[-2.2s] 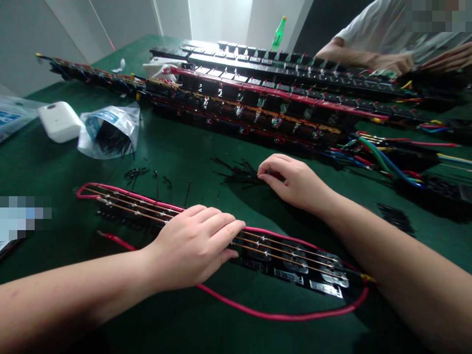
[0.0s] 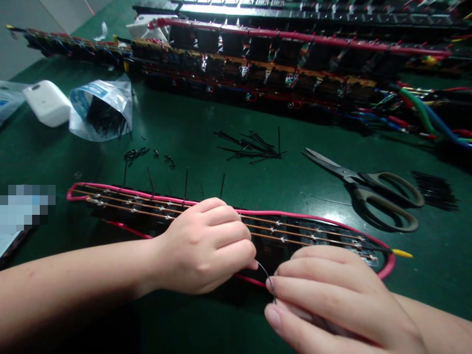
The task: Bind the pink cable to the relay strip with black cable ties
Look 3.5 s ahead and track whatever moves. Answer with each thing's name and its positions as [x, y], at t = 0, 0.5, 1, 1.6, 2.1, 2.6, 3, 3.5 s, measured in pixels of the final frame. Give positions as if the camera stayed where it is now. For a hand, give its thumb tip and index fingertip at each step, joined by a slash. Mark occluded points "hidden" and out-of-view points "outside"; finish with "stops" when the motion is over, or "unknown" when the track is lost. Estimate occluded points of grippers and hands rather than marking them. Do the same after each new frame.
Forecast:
black relay strip with pink cable: [240, 228] [237, 229] [238, 226] [240, 227] [235, 223] [235, 226] [237, 227] [238, 244]
black cable tie: [267, 274] [266, 261] [265, 251] [263, 248] [259, 249] [258, 248] [257, 248] hidden
left hand: [253, 255]/[238, 260] [252, 255]/[245, 254] [247, 233]/[252, 209] [247, 230]/[251, 211] [253, 236]/[253, 206] [252, 234]/[253, 213] [247, 233]/[254, 215] [243, 244]/[256, 217]

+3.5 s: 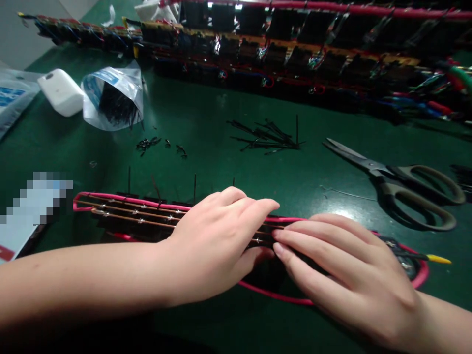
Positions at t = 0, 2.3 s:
black relay strip with pink cable: [254, 238] [245, 227]
left hand: [260, 238]/[274, 211] [263, 241]/[285, 220]
right hand: [294, 255]/[278, 255] [408, 205]/[412, 205]

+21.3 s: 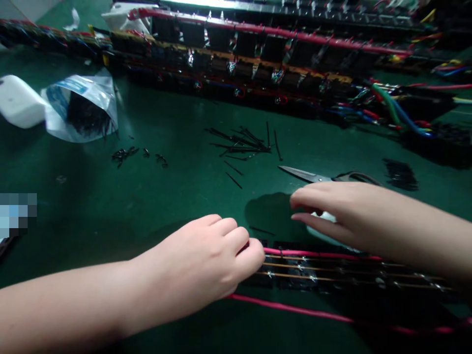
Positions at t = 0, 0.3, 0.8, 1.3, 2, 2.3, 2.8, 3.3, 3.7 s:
black relay strip with pink cable: [324, 275] [336, 295] [298, 318] stops
black cable tie offcuts: [261, 230] [261, 230] [245, 196] [248, 193] [236, 177] stops
left hand: [235, 258]/[244, 256] [225, 263]/[231, 266] [220, 191]/[216, 193] [228, 173]/[231, 158] [223, 177]/[227, 178] [225, 177]/[228, 179] [208, 154]/[202, 145] [225, 177]/[222, 172] [225, 178]/[224, 182]

